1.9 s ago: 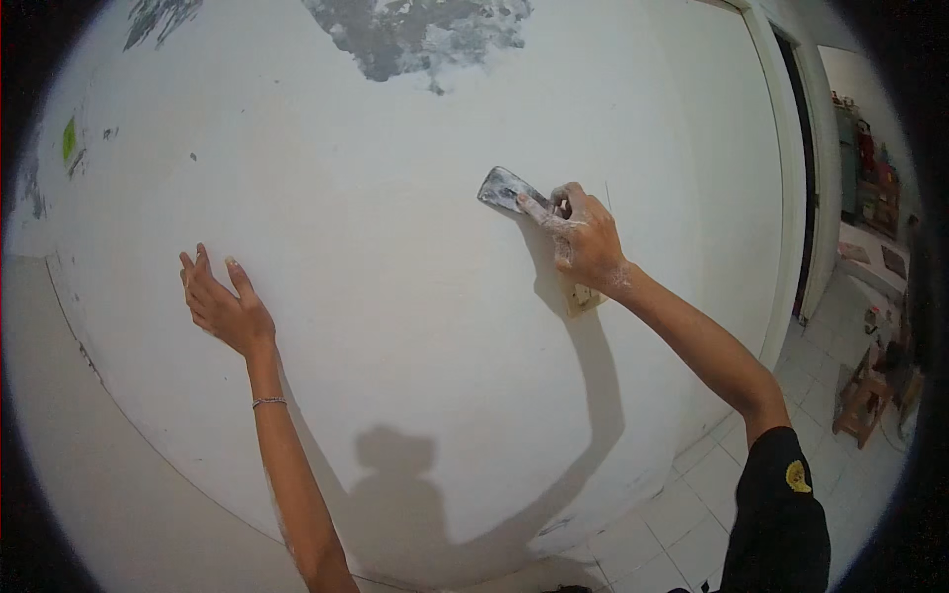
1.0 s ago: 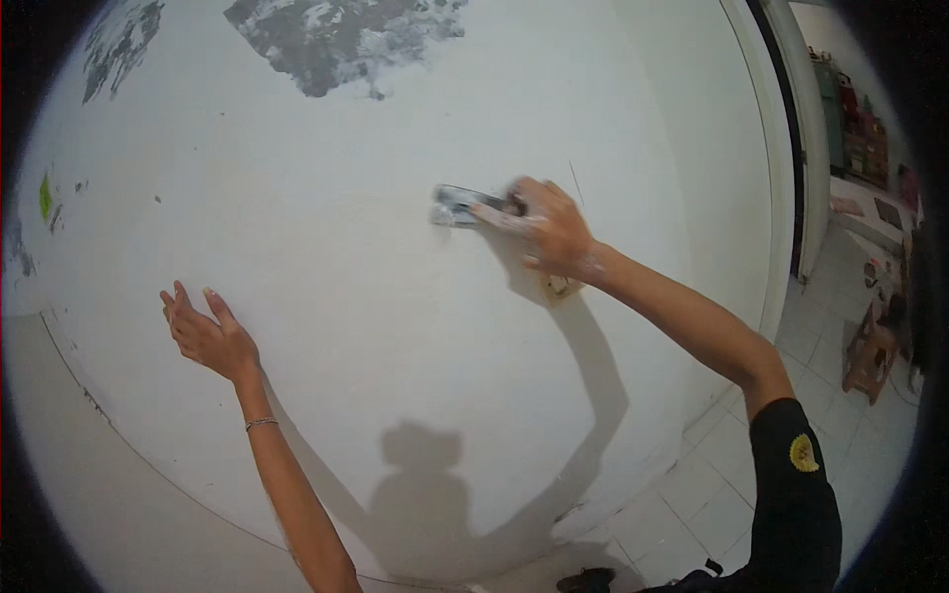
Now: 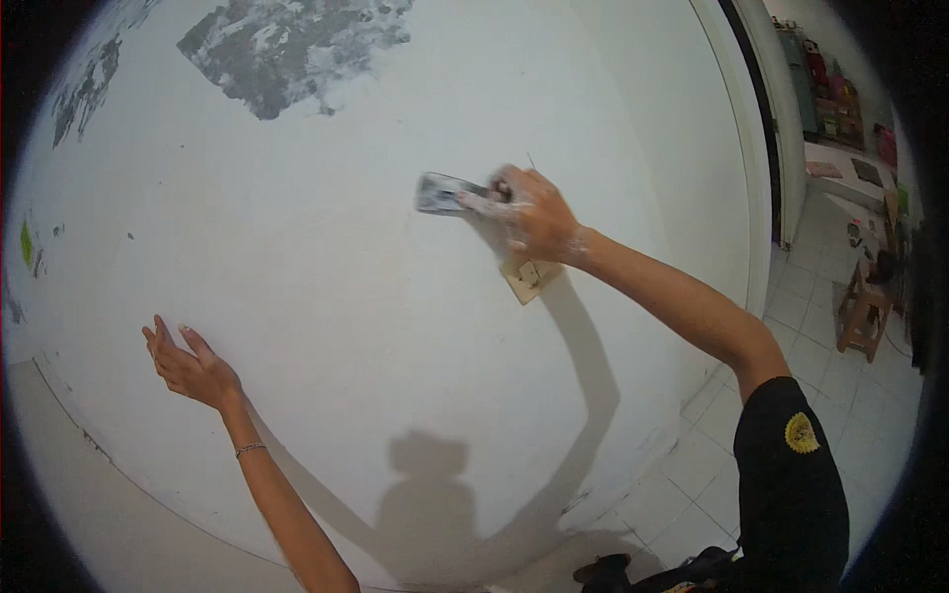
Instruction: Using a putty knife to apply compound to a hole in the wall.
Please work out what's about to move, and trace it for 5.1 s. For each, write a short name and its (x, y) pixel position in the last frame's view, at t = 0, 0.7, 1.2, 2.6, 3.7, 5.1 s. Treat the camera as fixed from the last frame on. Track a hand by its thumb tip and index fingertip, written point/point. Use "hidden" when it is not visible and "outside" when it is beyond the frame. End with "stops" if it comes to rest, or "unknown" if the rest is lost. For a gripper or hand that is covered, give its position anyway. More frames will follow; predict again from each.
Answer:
metal putty knife with dark handle: (461, 196) (432, 192) (377, 180) (467, 216) (441, 224) hidden
right hand: (501, 226)/(462, 201) (475, 224)/(429, 195) (445, 218)/(395, 190) (502, 239)/(445, 214) (490, 259)/(434, 229) (494, 251)/(457, 235)

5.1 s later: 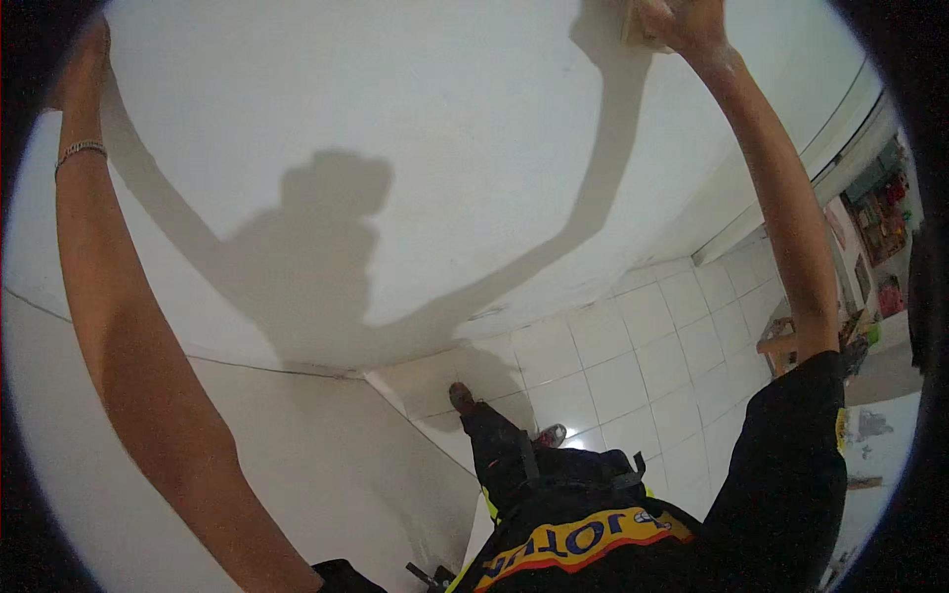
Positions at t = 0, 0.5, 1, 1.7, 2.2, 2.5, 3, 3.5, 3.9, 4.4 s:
right hand: outside (650, 2)/outside outside (592, 1)/outside (584, 4)/outside (574, 1)/outside outside outside outside outside

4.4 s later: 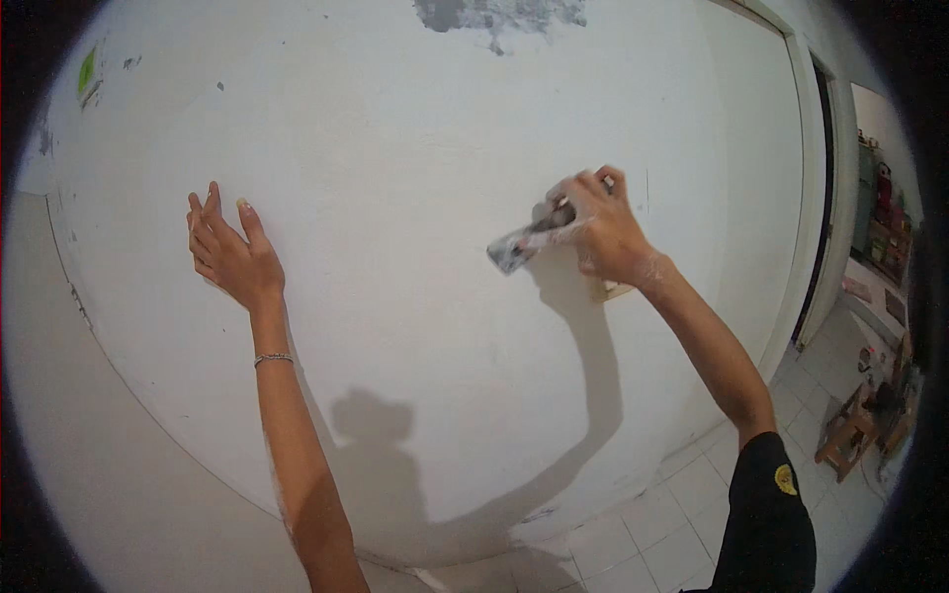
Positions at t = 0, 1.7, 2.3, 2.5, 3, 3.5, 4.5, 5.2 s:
metal putty knife with dark handle: (528, 240) (510, 256) (509, 237) (510, 227) (508, 237) (501, 232) (489, 254) (521, 257)
right hand: (578, 245)/(528, 239) (566, 254)/(526, 253) (562, 251)/(524, 259) (564, 236)/(551, 230) (554, 257)/(512, 248) (550, 249)/(501, 239) (541, 262)/(519, 254) (562, 272)/(528, 265)

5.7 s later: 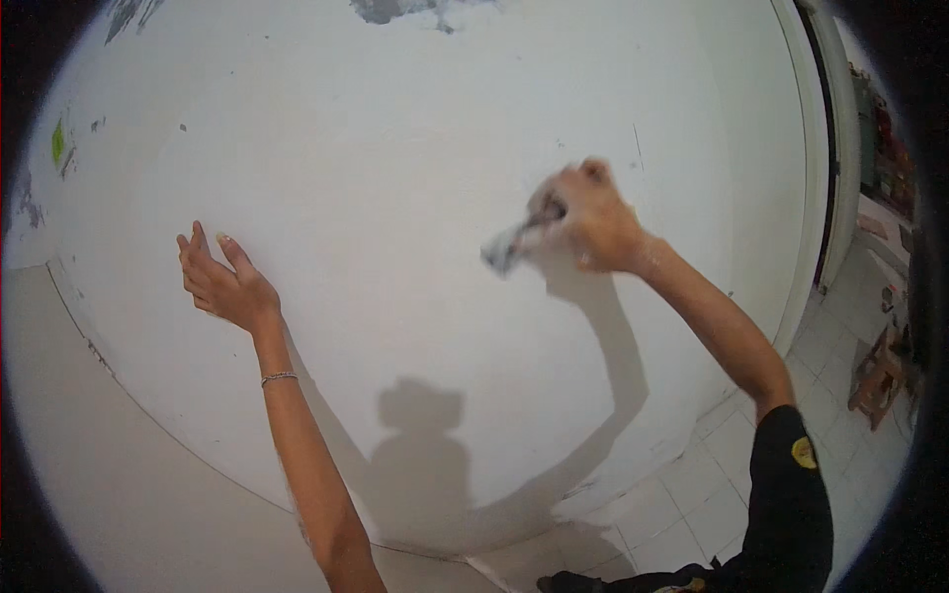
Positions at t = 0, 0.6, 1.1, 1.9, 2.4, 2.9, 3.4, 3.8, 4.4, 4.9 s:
metal putty knife with dark handle: (517, 242) (505, 212) (487, 263) (524, 318) (526, 316) (507, 265) (491, 225) (503, 226) (512, 216) (492, 199)
right hand: (562, 256)/(518, 248) (556, 230)/(505, 217) (542, 261)/(491, 274) (538, 354)/(525, 326) (541, 348)/(519, 321) (539, 310)/(515, 281) (545, 284)/(512, 253) (556, 288)/(523, 258) (556, 267)/(520, 232) (550, 255)/(508, 219)

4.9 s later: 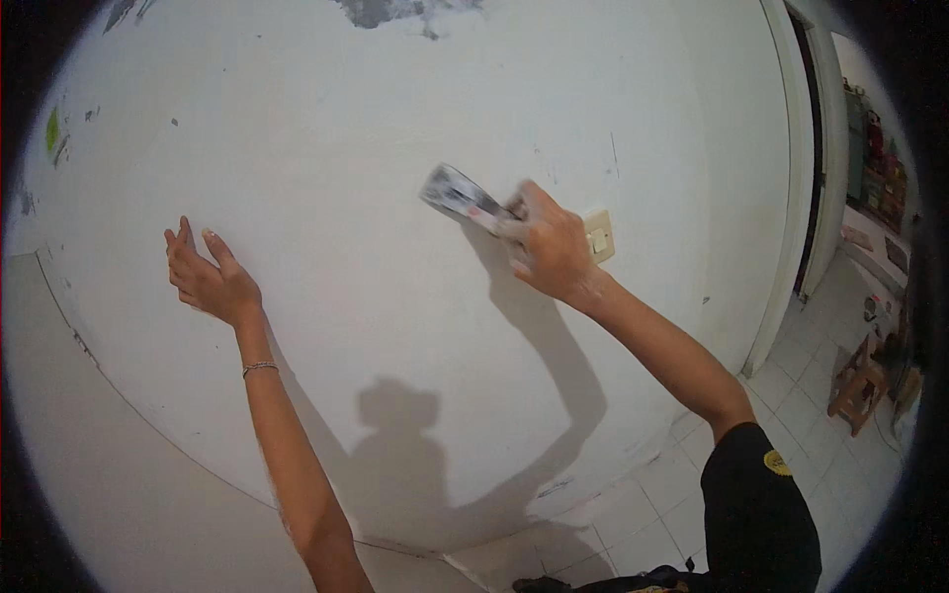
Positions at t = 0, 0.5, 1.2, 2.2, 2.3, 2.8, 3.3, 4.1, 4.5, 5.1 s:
metal putty knife with dark handle: (467, 202) (538, 225) (537, 200) (562, 203) (546, 192) (452, 135) (462, 181) (470, 208) (465, 212) (451, 174)
right hand: (522, 257)/(481, 221) (555, 257)/(518, 219) (560, 232)/(523, 193) (595, 236)/(564, 210) (578, 230)/(547, 199) (501, 177)/(454, 149) (503, 219)/(461, 192) (520, 258)/(483, 230) (512, 263)/(472, 230) (498, 229)/(459, 192)

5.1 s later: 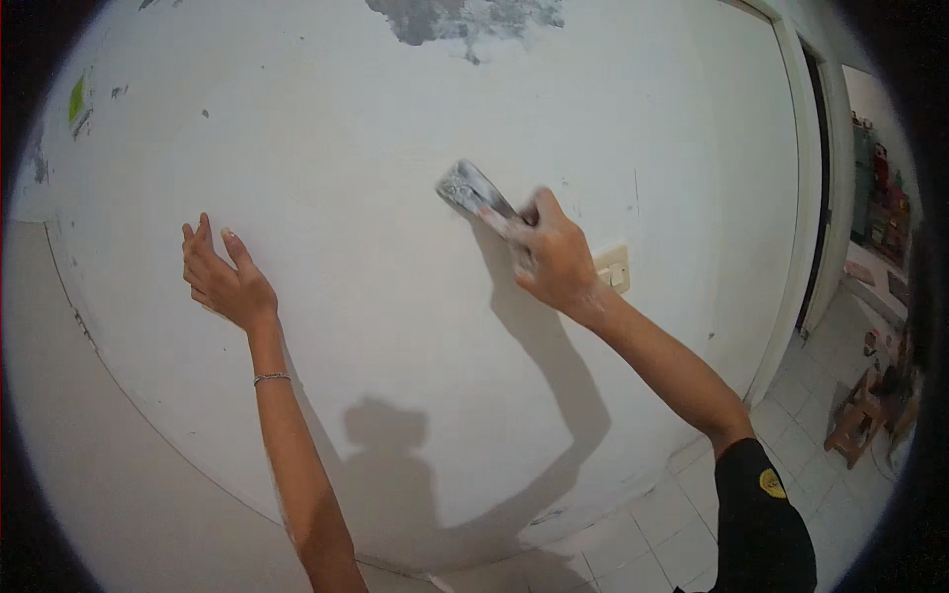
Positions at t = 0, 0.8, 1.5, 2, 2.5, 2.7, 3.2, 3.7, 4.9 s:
metal putty knife with dark handle: (482, 200) (502, 205) (472, 179) (486, 182) (501, 184) (486, 174) (467, 159) (474, 163) (432, 179)
right hand: (523, 259)/(489, 219) (540, 252)/(495, 211) (526, 235)/(484, 201) (532, 229)/(486, 191) (539, 224)/(490, 188) (541, 224)/(489, 189) (535, 213)/(486, 181) (519, 195)/(466, 173) (483, 228)/(429, 192)

